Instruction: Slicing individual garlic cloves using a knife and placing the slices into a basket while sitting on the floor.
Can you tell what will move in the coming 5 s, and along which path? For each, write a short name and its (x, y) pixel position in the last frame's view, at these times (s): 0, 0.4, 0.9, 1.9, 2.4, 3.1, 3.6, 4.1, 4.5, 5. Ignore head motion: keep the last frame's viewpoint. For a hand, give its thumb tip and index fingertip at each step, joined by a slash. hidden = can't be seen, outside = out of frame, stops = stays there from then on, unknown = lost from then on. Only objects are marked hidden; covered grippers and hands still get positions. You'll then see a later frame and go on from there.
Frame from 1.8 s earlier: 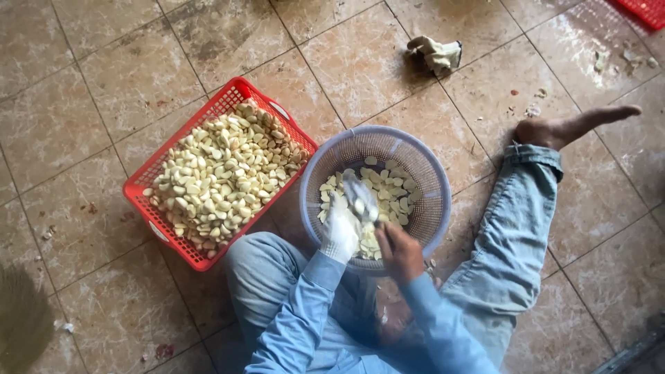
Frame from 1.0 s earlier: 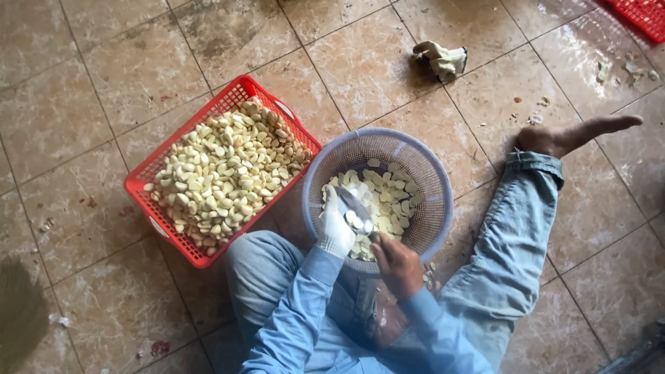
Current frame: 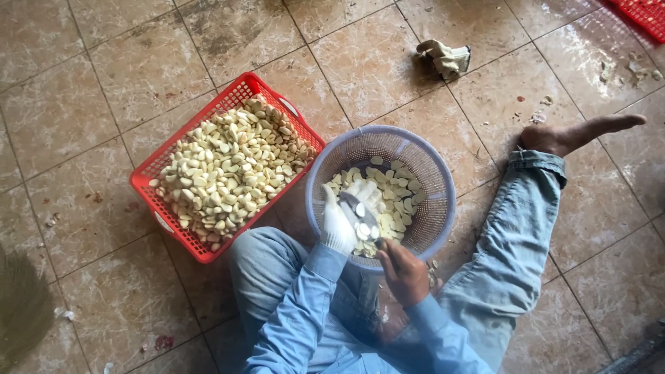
dark-bladed slicing knife with wooden handle: (365, 221) (370, 215) (374, 207) (388, 204) (401, 203) (404, 201) (412, 190) (405, 188) (400, 184) (372, 227)
peeled garlic clove: hidden hidden hidden hidden hidden hidden (287, 191) (382, 232) (390, 226) hidden
left hand: (322, 182)/(359, 178) (344, 190)/(359, 193) (353, 194)/(359, 202) (368, 219)/(352, 195) (287, 194)/(286, 184) (216, 180)/(209, 176) (290, 196)/(288, 190) (384, 241)/(385, 234) (383, 234)/(388, 219) (336, 198)/(363, 192)
right hand: (377, 252)/(382, 241) (381, 243)/(387, 229) (386, 237)/(393, 224) (408, 233)/(408, 222) (421, 234)/(423, 221) (420, 234)/(426, 219) (406, 233)/(418, 215) (391, 239)/(400, 219) (394, 237)/(401, 213) (389, 257)/(393, 240)

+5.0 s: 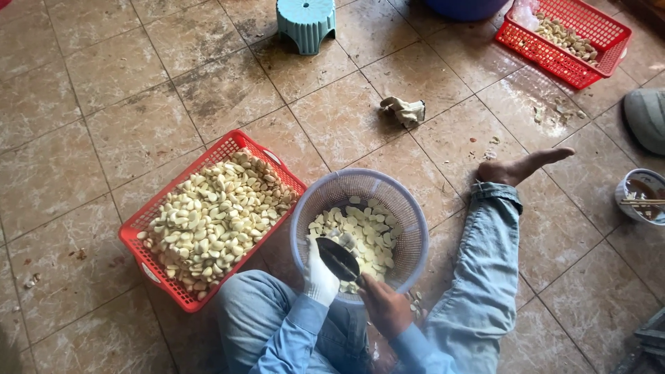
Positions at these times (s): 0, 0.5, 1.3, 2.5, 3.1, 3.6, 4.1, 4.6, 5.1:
dark-bladed slicing knife with wooden handle: (343, 263) (342, 258) (348, 254) (369, 232) (370, 238) (367, 235) (340, 246) stops
peeled garlic clove: hidden hidden hidden hidden hidden (182, 229) (309, 241) hidden hidden
left hand: (307, 238)/(332, 232) (315, 236)/(331, 228) (321, 229)/(339, 228) (358, 273)/(360, 254) (178, 218)/(175, 205) (174, 223)/(179, 219) (299, 230)/(315, 222) (318, 251)/(321, 242) (317, 231)/(327, 239)
right hand: (362, 291)/(363, 274) (358, 281)/(357, 272) (364, 277)/(363, 272) (384, 261)/(385, 247) (384, 265)/(389, 249) (380, 266)/(386, 249) (357, 280)/(361, 260) (349, 269)/(354, 255) (351, 270)/(356, 259)

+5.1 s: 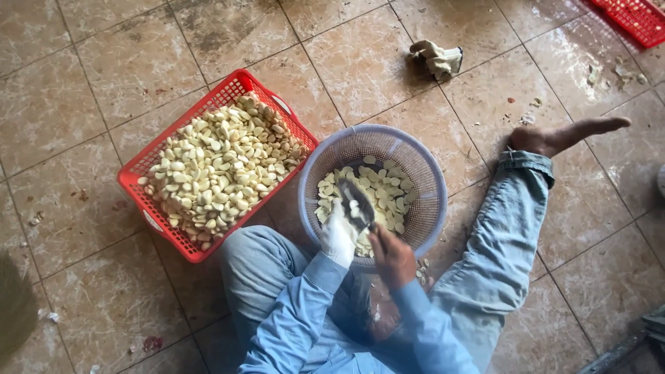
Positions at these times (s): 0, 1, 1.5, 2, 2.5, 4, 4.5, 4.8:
dark-bladed slicing knife with wooden handle: (361, 209) (361, 214) (366, 205) (372, 202) (368, 207) (389, 208) (385, 195) (387, 197)
peeled garlic clove: hidden hidden hidden hidden hidden hidden (298, 206) (378, 240)
left hand: (336, 195)/(345, 202) (339, 184)/(354, 193) (346, 206)/(351, 197) (334, 197)/(360, 198) (355, 199)/(357, 203) (183, 184)/(186, 183) (303, 209)/(300, 206) (375, 249)/(378, 234)
right hand: (368, 238)/(375, 227) (369, 243)/(375, 231) (376, 235)/(382, 225) (380, 231)/(389, 218) (379, 235)/(387, 221) (401, 239)/(409, 224) (383, 237)/(399, 218) (381, 246)/(395, 220)

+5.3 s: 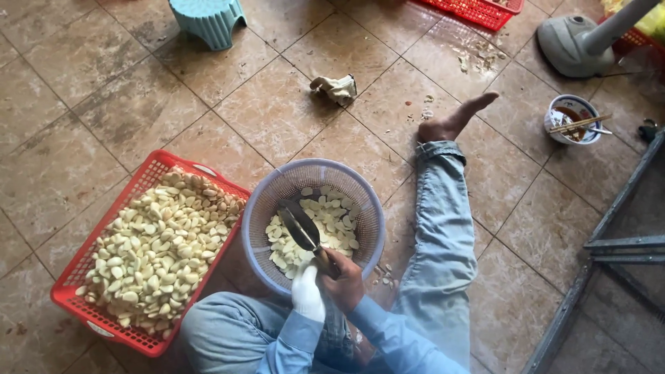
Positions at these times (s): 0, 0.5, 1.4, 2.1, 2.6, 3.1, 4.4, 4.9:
dark-bladed slicing knife with wooden handle: (304, 231) (305, 247) (304, 256) (308, 245) (313, 236) (318, 229) (328, 232) (307, 233)
peeled garlic clove: hidden hidden hidden hidden hidden hidden (145, 247) (307, 266)
left hand: (312, 268)/(315, 256) (288, 252)/(288, 242) (279, 229)/(294, 234) (272, 242)/(293, 242) (282, 243)/(305, 242) (325, 253)/(315, 239) (143, 253)/(143, 248) (303, 269)/(299, 258)
right hand: (319, 269)/(322, 246) (327, 268)/(328, 258) (320, 275)/(323, 266) (325, 269)/(328, 258) (328, 260)/(331, 247) (344, 256)/(342, 241) (350, 258)/(352, 241) (314, 275)/(323, 248)

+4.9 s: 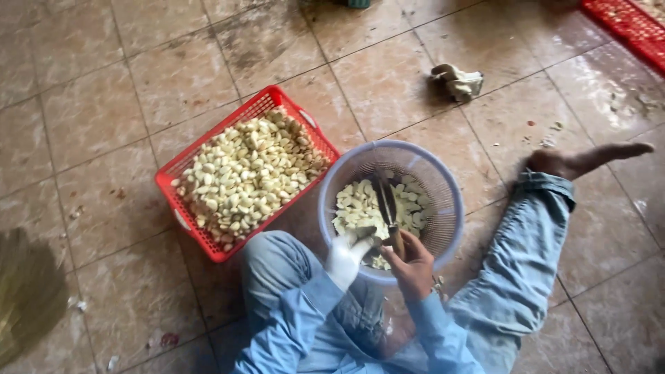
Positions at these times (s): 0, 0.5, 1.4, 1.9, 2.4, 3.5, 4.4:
dark-bladed slicing knife with wooden handle: (388, 209) (378, 211) (380, 215) (387, 214) (377, 226) (398, 208) (422, 210)
left hand: (371, 240)/(370, 229) (378, 245)/(384, 238) (371, 237)/(358, 218) (372, 225)/(362, 216) (355, 191)/(374, 205) (366, 216)/(381, 211) (320, 190)/(316, 178)
right hand: (379, 251)/(397, 230) (383, 249)/(394, 234) (391, 247)/(396, 234) (393, 244)/(398, 234) (390, 248)/(392, 241) (410, 236)/(415, 224) (432, 241)/(443, 228)

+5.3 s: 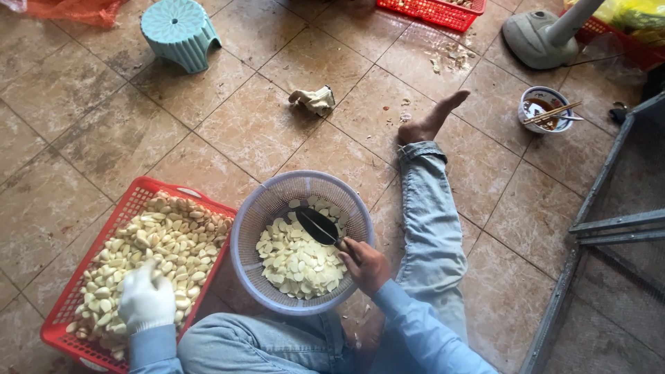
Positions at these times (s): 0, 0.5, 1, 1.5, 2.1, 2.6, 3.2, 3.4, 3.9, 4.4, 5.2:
dark-bladed slicing knife with wooden handle: (322, 229) (307, 229) (293, 239) (292, 261) (293, 262) (292, 263) (289, 264) (288, 252) (293, 253) (304, 253) (300, 248)
peeled garlic clove: (157, 271) (313, 266) (306, 265) hidden hidden hidden hidden hidden hidden hidden hidden
left hand: (163, 279)/(156, 260) (313, 276)/(309, 263) (303, 272)/(305, 260) (274, 261)/(279, 254) (263, 256)/(279, 253) (250, 237)/(274, 243) (243, 259)/(266, 249) (245, 256)/(266, 258) (243, 259)/(271, 259) (299, 273)/(300, 243) (296, 282)/(295, 271)
right hand: (341, 256)/(345, 238) (316, 272)/(319, 249) (315, 277)/(314, 253) (314, 280)/(314, 268) (314, 282)/(315, 273) (312, 283)/(312, 274) (311, 280)/(311, 272) (310, 274)/(310, 264) (312, 273)/(312, 260) (321, 272)/(321, 258) (323, 273)/(324, 259)

